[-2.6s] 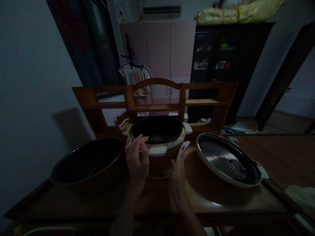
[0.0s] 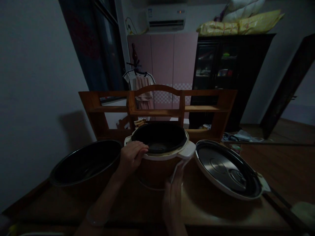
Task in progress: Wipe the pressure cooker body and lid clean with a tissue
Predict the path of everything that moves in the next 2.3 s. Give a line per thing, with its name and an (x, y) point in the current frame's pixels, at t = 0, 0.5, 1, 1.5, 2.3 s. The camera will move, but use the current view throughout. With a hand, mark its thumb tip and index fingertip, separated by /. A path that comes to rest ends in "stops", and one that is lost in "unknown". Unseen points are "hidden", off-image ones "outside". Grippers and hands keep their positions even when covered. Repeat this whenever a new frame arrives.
white tissue: (177, 170) (169, 170) (174, 170) (175, 168) (190, 156)
left hand: (145, 148)/(148, 149) (153, 150)/(154, 152) (154, 151)/(153, 154) (145, 149)/(147, 153) (143, 149)/(147, 153)
right hand: (169, 181)/(179, 166) (158, 185)/(168, 168) (167, 179)/(179, 165) (166, 181)/(178, 166) (193, 168)/(189, 151)

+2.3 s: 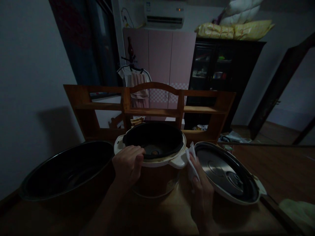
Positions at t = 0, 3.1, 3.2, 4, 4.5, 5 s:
white tissue: (192, 162) (178, 210) (178, 212) (176, 176) stops
left hand: (141, 155)/(144, 158) (158, 189)/(152, 190) (157, 188)/(152, 188) (133, 204)/(133, 186) (137, 202)/(128, 185) (137, 202)/(129, 185)
right hand: (196, 176)/(191, 156) (186, 229)/(189, 213) (187, 223)/(186, 212) (173, 184)/(181, 170) (167, 184)/(180, 171) (170, 184)/(182, 172)

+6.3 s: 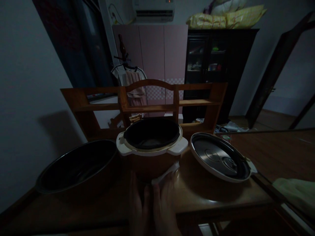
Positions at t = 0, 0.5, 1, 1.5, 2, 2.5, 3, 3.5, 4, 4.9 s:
white tissue: (166, 174) (170, 166) (172, 166) (173, 170) (173, 169) (169, 171) (169, 170) (160, 173) (153, 171) (157, 164)
right hand: (156, 184)/(171, 172) (167, 173)/(178, 160) (171, 171)/(180, 158) (176, 167)/(183, 159) (176, 169)/(181, 161) (170, 172)/(177, 160) (168, 171)/(178, 159) (156, 190)/(143, 185) (165, 178)/(150, 175) (169, 172)/(154, 170)

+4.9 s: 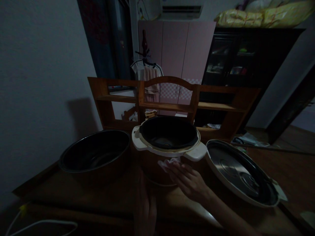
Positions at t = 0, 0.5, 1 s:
white tissue: (170, 165) (165, 179) (171, 171)
left hand: (150, 195)/(144, 178) (149, 191)/(140, 175) (147, 191)/(138, 176)
right hand: (182, 177)/(167, 171) (167, 189)/(150, 193) (183, 183)/(170, 176)

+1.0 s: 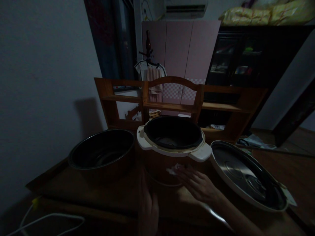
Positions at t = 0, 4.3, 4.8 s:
brown pressure cooker body with white rim: (172, 149) (176, 153) (181, 151)
white tissue: (175, 170) (199, 175) (195, 176)
right hand: (187, 183)/(174, 175) (208, 155)/(203, 149) (207, 164)/(210, 158)

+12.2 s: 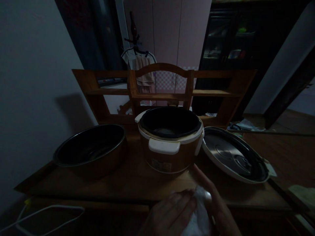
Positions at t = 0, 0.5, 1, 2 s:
white tissue: (198, 213) (197, 211) (136, 182) (158, 163)
left hand: (186, 225)/(197, 204) (189, 221)/(197, 200) (125, 184)/(126, 181) (168, 176)/(160, 160)
right hand: (205, 203)/(196, 170) (207, 209)/(193, 172) (200, 183)/(195, 180) (202, 191)/(198, 182)

